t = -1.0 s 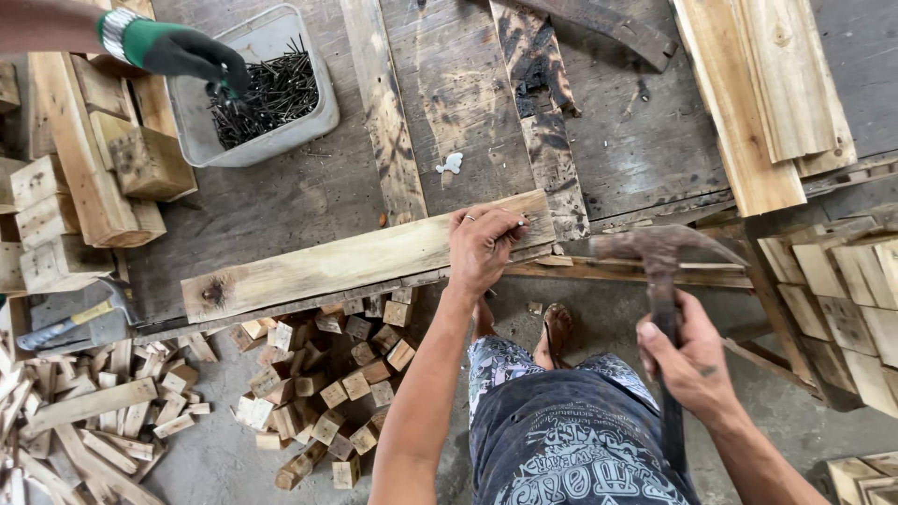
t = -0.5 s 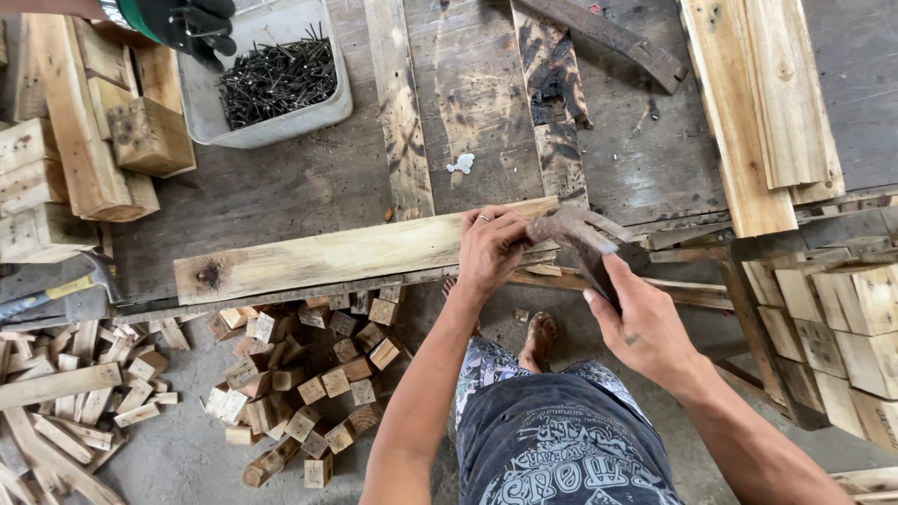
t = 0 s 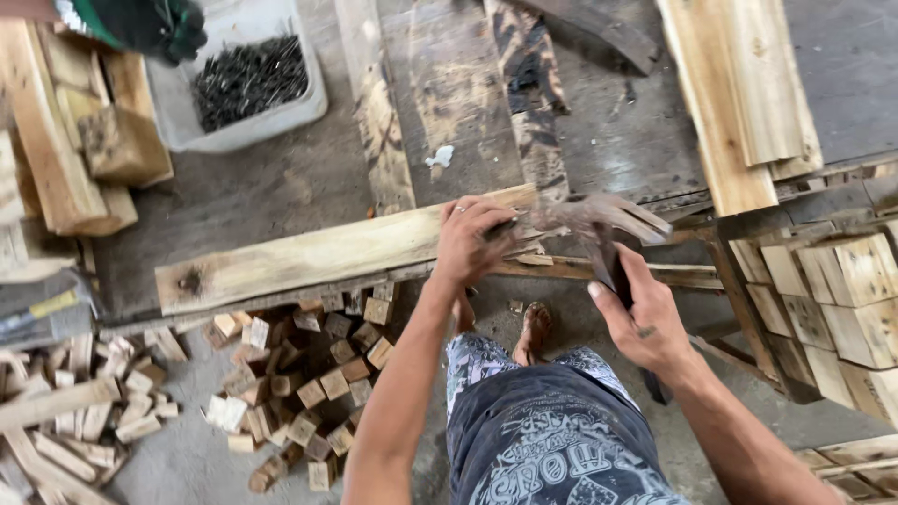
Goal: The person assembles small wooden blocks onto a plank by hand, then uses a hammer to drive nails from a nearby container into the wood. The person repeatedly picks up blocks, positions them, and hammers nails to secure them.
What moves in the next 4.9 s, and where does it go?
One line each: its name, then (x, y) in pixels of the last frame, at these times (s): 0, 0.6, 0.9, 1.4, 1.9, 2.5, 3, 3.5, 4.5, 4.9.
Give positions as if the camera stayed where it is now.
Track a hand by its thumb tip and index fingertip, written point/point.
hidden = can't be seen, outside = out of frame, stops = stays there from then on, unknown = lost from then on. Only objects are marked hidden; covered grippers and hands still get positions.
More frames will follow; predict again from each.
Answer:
rusty claw hammer: (606, 255) (661, 324) (660, 311) (566, 283) (570, 279) (565, 279) (613, 278) (631, 257) (629, 231) (599, 244)
pale wooden plank with a dark knot: (348, 251) (348, 252) (346, 255) (340, 256) (341, 255) (340, 256) (348, 256) (348, 251) (325, 254) (322, 253)
left hand: (522, 237)/(515, 207) (476, 270)/(461, 199) (483, 270)/(467, 199) (464, 271)/(454, 203) (462, 271)/(452, 207) (462, 272)/(451, 208) (469, 271)/(458, 206) (489, 259)/(477, 198) (506, 248)/(492, 196) (510, 250)/(491, 194)
right hand: (597, 283)/(612, 241) (643, 350)/(654, 320) (644, 340)/(651, 308) (559, 302)/(556, 286) (558, 300)/(555, 283) (556, 300)/(555, 279) (597, 300)/(597, 280) (613, 302)/(629, 266) (634, 275)/(642, 261) (606, 270)/(603, 239)

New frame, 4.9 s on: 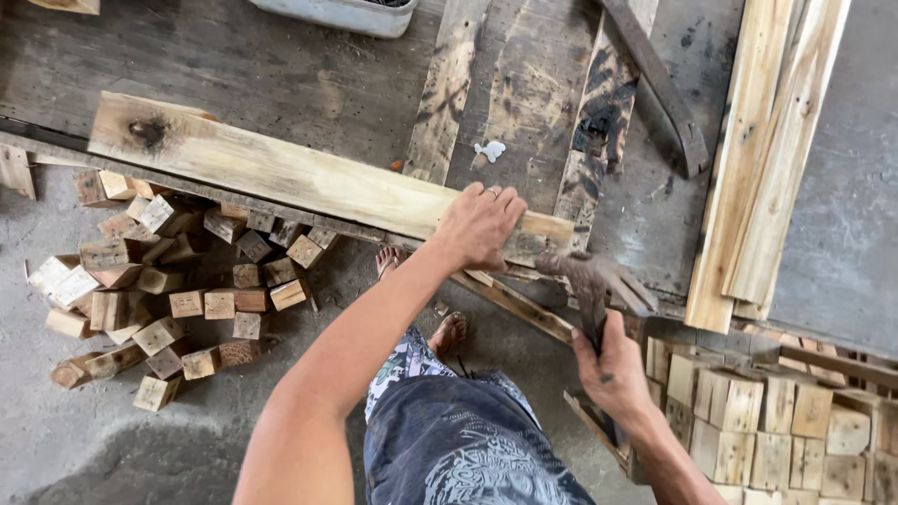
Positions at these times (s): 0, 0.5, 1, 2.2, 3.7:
rusty claw hammer: (592, 306) (619, 308) (649, 306) (588, 335) (496, 361)
pale wooden plank with a dark knot: (331, 182) (328, 181) (331, 183) (356, 198) (356, 198)
left hand: (500, 268)/(511, 211) (502, 262)/(512, 209) (505, 261)/(509, 209) outside (500, 222)/(503, 219)
right hand: (589, 332)/(596, 303) (605, 335)/(619, 331) (611, 340)/(623, 336) (554, 321)/(588, 301) (505, 383)/(516, 360)

